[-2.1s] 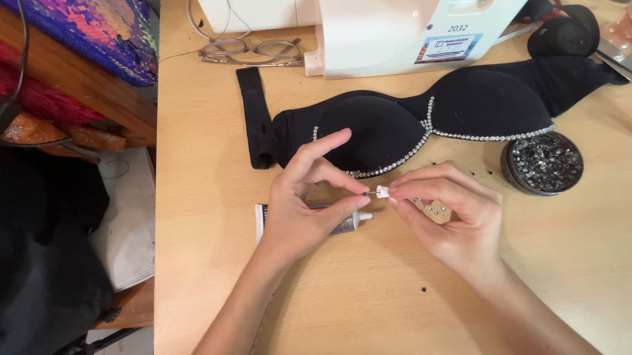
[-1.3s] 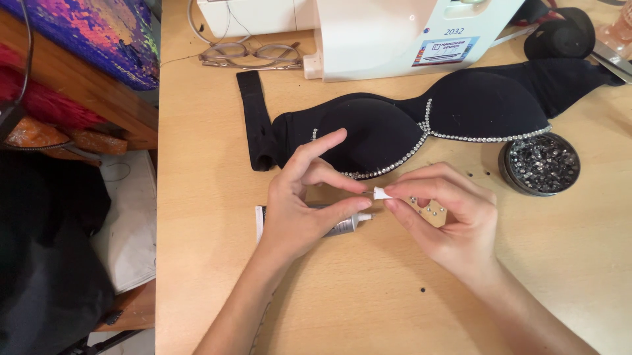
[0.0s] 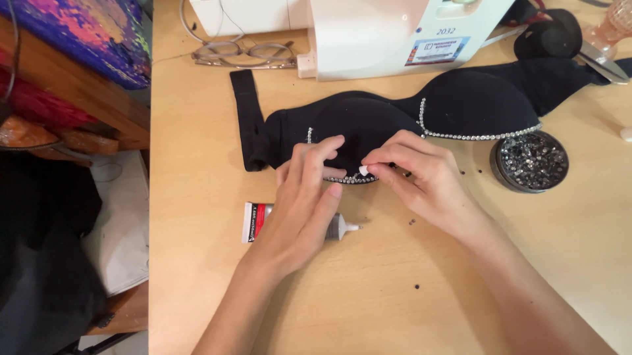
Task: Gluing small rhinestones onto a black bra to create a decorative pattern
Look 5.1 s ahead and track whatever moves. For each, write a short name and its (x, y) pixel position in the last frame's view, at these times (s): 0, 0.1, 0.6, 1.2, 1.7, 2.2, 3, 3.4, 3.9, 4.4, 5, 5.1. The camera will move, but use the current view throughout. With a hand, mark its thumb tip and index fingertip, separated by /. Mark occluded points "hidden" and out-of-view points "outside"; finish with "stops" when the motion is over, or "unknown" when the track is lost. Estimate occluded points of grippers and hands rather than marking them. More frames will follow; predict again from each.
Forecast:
white glue cap with pin: (363, 171) (365, 171) (365, 174) (366, 176) (365, 178) (367, 180) (386, 158) (387, 156) (388, 155) (393, 150) (401, 143) (400, 143)
left hand: (334, 182)/(345, 145) (335, 182)/(346, 146) (336, 178)/(346, 148) (331, 178)/(338, 140) (344, 185)/(346, 138) (346, 190)/(355, 151) (326, 177)/(332, 140) (342, 190)/(346, 145) (364, 201)/(368, 160) (355, 196)/(362, 165) (336, 183)/(340, 156) (341, 187)/(350, 157)
right hand: (372, 165)/(366, 164) (372, 166)/(366, 165) (372, 170)/(366, 169) (373, 174)/(367, 173) (377, 177)/(366, 172) (379, 175)/(366, 174) (396, 153)/(390, 152) (397, 151)/(391, 151) (400, 152)/(393, 150) (404, 148)/(399, 144) (414, 141)/(408, 137) (414, 141)/(411, 137)

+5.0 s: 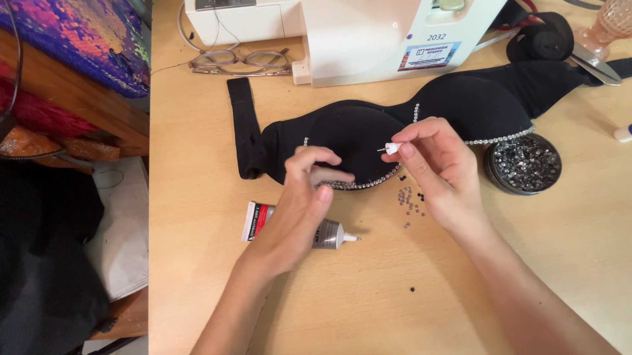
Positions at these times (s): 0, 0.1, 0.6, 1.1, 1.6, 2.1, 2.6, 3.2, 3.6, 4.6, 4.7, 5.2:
white glue cap with pin: (392, 148) (391, 148) (392, 155) (382, 216) (367, 223) (370, 222) (370, 221) stops
left hand: (326, 188)/(332, 162) (331, 192)/(342, 163) (307, 177)/(319, 152) (323, 168)/(315, 151) (315, 180)/(327, 156) (312, 181)/(323, 152) (315, 181)/(322, 153) (312, 182)/(320, 150) (306, 191)/(321, 152) (313, 182)/(319, 152) stops
right hand: (404, 145)/(398, 142) (404, 146)/(401, 142) (406, 153)/(401, 149) (393, 223)/(388, 214) (379, 233)/(377, 230) (383, 228)/(380, 226) (383, 228)/(380, 226) (382, 228)/(383, 228) (384, 228)/(385, 229) stops

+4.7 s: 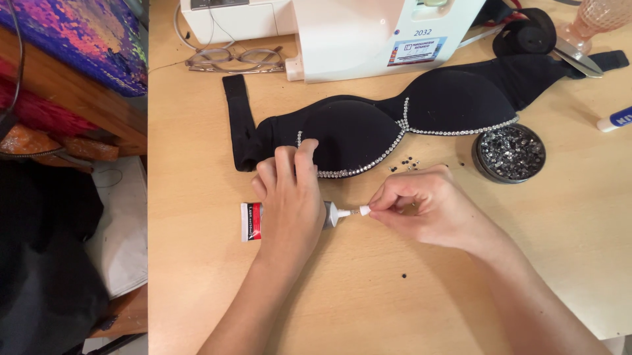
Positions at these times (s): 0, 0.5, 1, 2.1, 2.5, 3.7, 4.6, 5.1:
white glue cap with pin: (364, 210) (366, 208) (368, 210) (408, 178) (420, 180) (420, 178) (384, 157) (365, 162)
left hand: (308, 173)/(312, 144) (310, 173)/(312, 144) (314, 173)/(312, 145) (294, 159)/(295, 180) (314, 162)/(293, 204) (304, 163)/(311, 157) (334, 181)/(341, 147) (324, 177)/(339, 141)
right hand: (375, 214)/(377, 216) (377, 212)/(380, 214) (379, 217)/(378, 216) (410, 179)/(408, 173) (431, 184)/(426, 178) (430, 177)/(424, 172) (398, 141)/(385, 150) (370, 153)/(368, 156)

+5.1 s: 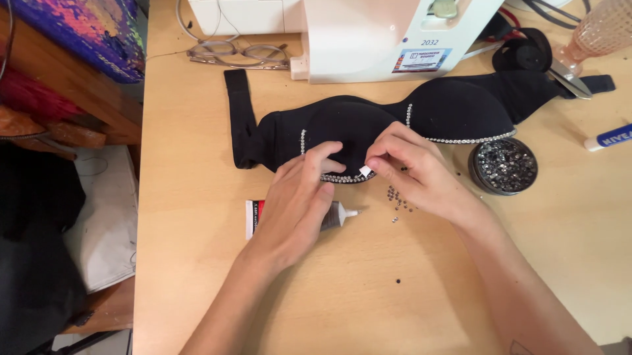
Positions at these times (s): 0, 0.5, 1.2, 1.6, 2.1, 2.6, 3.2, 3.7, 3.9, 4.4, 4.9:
white glue cap with pin: (365, 171) (362, 171) (361, 175) (360, 176) (363, 175) (382, 153) (384, 142) (367, 155) (362, 161) (376, 148) (361, 160)
left hand: (325, 185)/(342, 148) (327, 183)/(346, 170) (332, 187)/(349, 179) (335, 187)/(354, 177) (342, 195)/(356, 175) (342, 191)/(357, 179) (328, 192)/(342, 171) stops
right hand: (371, 161)/(370, 165) (369, 165)/(367, 165) (364, 170)/(372, 170) (364, 171)/(374, 172) (363, 165)/(384, 172) (389, 139)/(389, 158) (399, 131)/(383, 140) (382, 145)/(370, 154) (375, 152)/(368, 160) (391, 138)/(376, 148) (373, 150)/(370, 162)

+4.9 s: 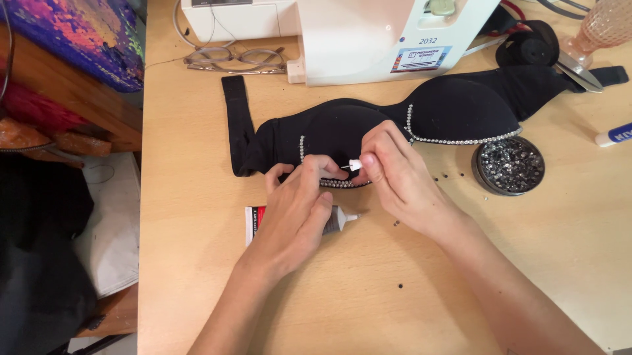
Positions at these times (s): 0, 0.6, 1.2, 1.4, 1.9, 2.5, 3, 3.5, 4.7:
white glue cap with pin: (355, 165) (379, 147) (365, 160) (360, 162) (360, 158) (372, 145) (365, 152) (395, 133) (378, 174)
left hand: (318, 197)/(338, 178) (330, 200)/(348, 180) (330, 201)/(345, 181) (332, 205)/(347, 182) (340, 214)/(352, 201) (332, 207)/(354, 192) (328, 207)/(345, 181) (329, 207)/(354, 183) (327, 194)/(355, 171)
right hand: (367, 154)/(366, 167) (399, 135)/(379, 153) (383, 149)/(369, 161) (375, 151)/(365, 163) (377, 142)/(370, 156) (391, 133)/(376, 149) (380, 142)/(369, 157) (420, 124)/(397, 134) (385, 180)/(384, 173)

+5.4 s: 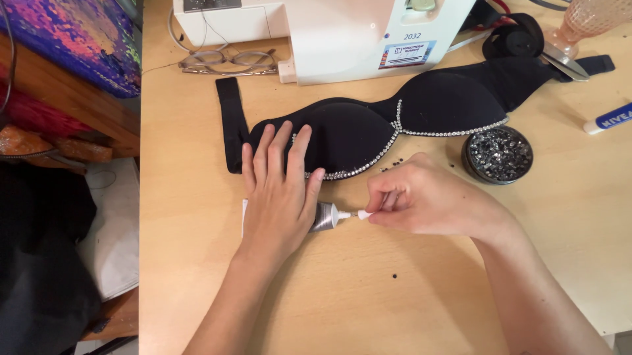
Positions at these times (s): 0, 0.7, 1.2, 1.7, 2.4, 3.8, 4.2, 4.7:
white glue cap with pin: (363, 214) (368, 185) (376, 180) (373, 203) (372, 177) (354, 190) (354, 187) (351, 183)
B-7000 glue tube: (297, 217) (297, 217) (297, 217) (299, 214) (293, 204) (274, 202) (277, 199) (281, 197)
left hand: (321, 170)/(307, 127) (294, 164)/(286, 155) (298, 163)/(283, 193) (336, 230)/(322, 205) (301, 190)/(312, 163) (315, 168)/(299, 185) (319, 166)/(299, 182) (345, 182)/(301, 178)
right hand: (373, 222)/(374, 224) (375, 197)/(374, 186) (382, 185)/(386, 185) (381, 204)/(374, 206) (376, 179)/(373, 170) (356, 197)/(373, 199) (357, 196)/(374, 198) (356, 192)/(370, 194)

